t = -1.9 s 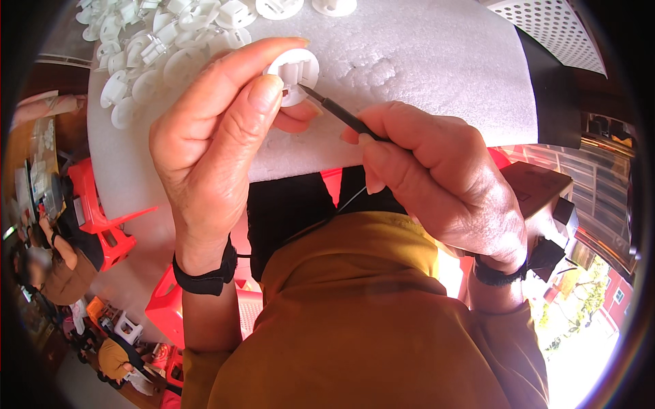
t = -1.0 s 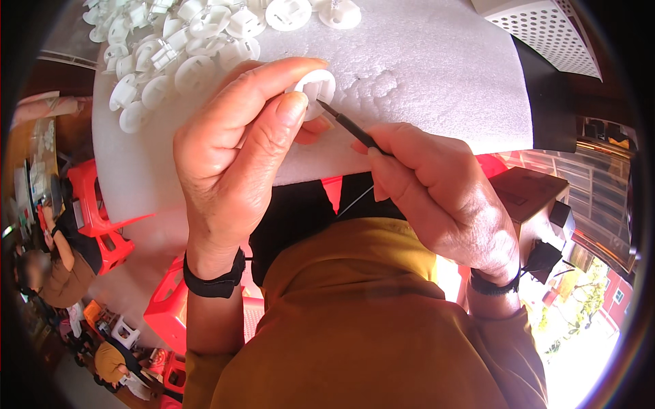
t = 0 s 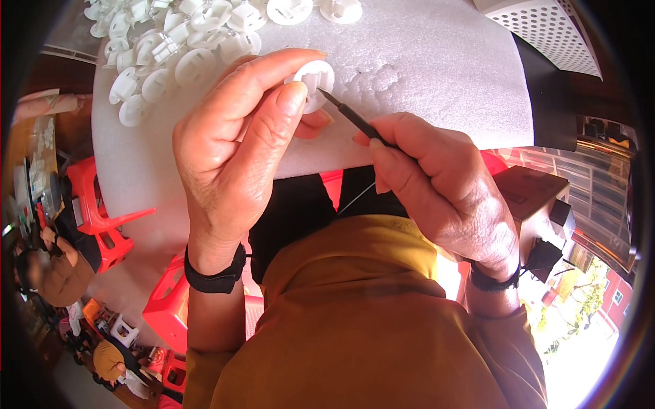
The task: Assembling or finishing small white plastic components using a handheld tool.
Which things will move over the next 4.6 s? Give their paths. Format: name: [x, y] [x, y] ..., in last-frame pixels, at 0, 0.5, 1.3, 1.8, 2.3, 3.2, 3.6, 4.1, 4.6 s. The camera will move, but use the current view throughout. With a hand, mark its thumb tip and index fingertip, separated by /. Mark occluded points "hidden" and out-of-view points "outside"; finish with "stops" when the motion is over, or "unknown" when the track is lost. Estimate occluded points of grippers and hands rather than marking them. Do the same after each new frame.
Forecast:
dark gray handheld trimming tool: [364, 126] [365, 127] [367, 129] [369, 131] [370, 131] [382, 134] [372, 141] [369, 138] [358, 133]
left hand: [291, 88]/[310, 57] [291, 88]/[310, 57] [292, 86]/[312, 57] [293, 85]/[312, 55] [294, 87]/[313, 57] [274, 89]/[301, 52] [274, 89]/[299, 54] [281, 93]/[301, 59] [297, 89]/[310, 59]

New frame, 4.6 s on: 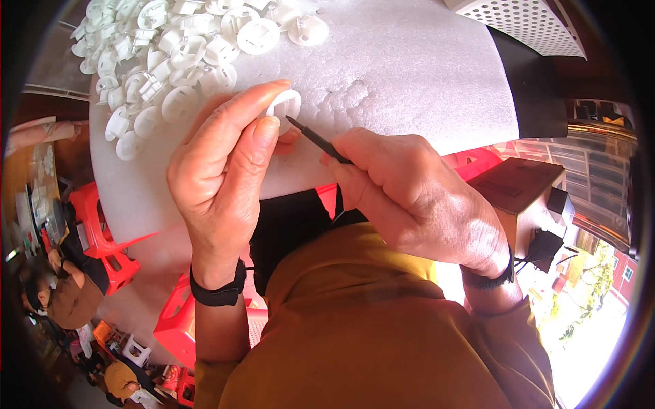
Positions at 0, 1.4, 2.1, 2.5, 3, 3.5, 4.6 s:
dark gray handheld trimming tool: [332, 150] [338, 154] [341, 158] [340, 164] [343, 169] [345, 161] [348, 157]
left hand: [267, 117]/[277, 87] [252, 114]/[272, 82] [248, 112]/[274, 81] [259, 118]/[278, 83] [258, 121]/[277, 85] [253, 118]/[274, 82] [241, 119]/[266, 83]
right hand: [344, 174]/[342, 175] [332, 170]/[326, 165] [334, 177]/[333, 166] [332, 186]/[326, 170] [331, 188]/[323, 171] [329, 181]/[319, 165] [330, 183]/[318, 162]

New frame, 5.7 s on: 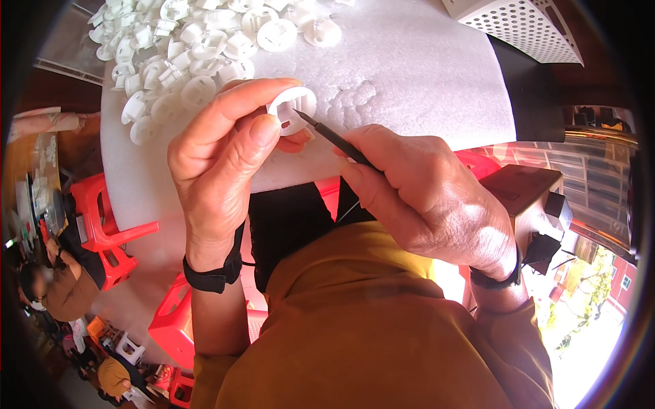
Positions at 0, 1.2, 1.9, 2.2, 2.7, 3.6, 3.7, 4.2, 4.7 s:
dark gray handheld trimming tool: [348, 149] [391, 132] [349, 108] [472, 47] outside [360, 84] [365, 79] [375, 82] [390, 82]
round white plastic component: [293, 109] [298, 111] [306, 125] [421, 54] hidden hidden hidden hidden hidden
round white plastic component: [322, 33] [322, 33] [322, 33] [322, 33] [322, 33] [307, 107] [308, 106] [307, 111] [320, 109]
left hand: [266, 119]/[284, 83] [276, 112]/[298, 86] [284, 117]/[307, 96] [284, 122]/[304, 97] [288, 120]/[311, 97] [289, 115]/[292, 63] [293, 119]/[299, 68] [296, 119]/[307, 84] [299, 125]/[313, 81]
right hand: [358, 178]/[350, 163] [370, 150]/[379, 152] [328, 128]/[351, 126] [445, 57]/[461, 76] outside [313, 107]/[329, 106] [312, 105]/[327, 114] [320, 104]/[330, 117] [345, 94]/[349, 111]

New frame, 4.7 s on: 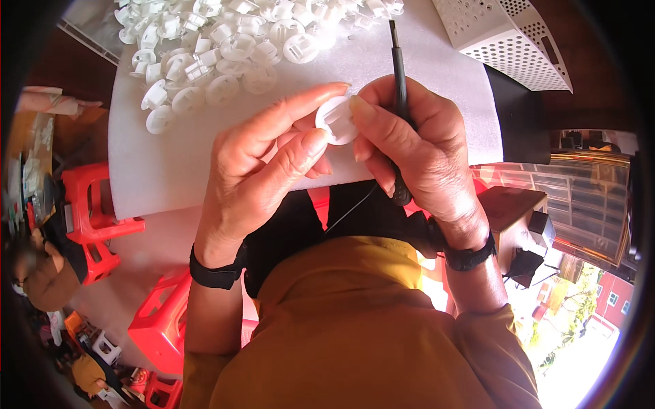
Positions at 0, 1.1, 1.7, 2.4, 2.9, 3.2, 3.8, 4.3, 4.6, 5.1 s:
dark gray handheld trimming tool: [401, 102] [397, 119] [394, 114] [396, 113] [381, 114] [383, 114] [396, 108] [386, 114] [384, 116] [391, 117]
round white plastic component: [338, 120] [327, 127] [330, 121] [329, 120] [319, 114] stops
left hand: [320, 132]/[333, 94] [305, 121]/[318, 104] [309, 120]/[325, 99] [311, 122]/[327, 97] [299, 113]/[316, 93] [300, 112]/[317, 93] [296, 113]/[313, 93] [296, 116]/[314, 93] [295, 116]/[313, 93] [302, 117]/[315, 92]
right hand: [362, 109]/[362, 125] [362, 135]/[356, 132] [356, 133]/[353, 130] [360, 123]/[354, 126] [348, 123]/[345, 125] [347, 132]/[348, 120] [372, 110]/[350, 104] [359, 122]/[344, 102] [344, 141]/[336, 113] [352, 132]/[345, 115]

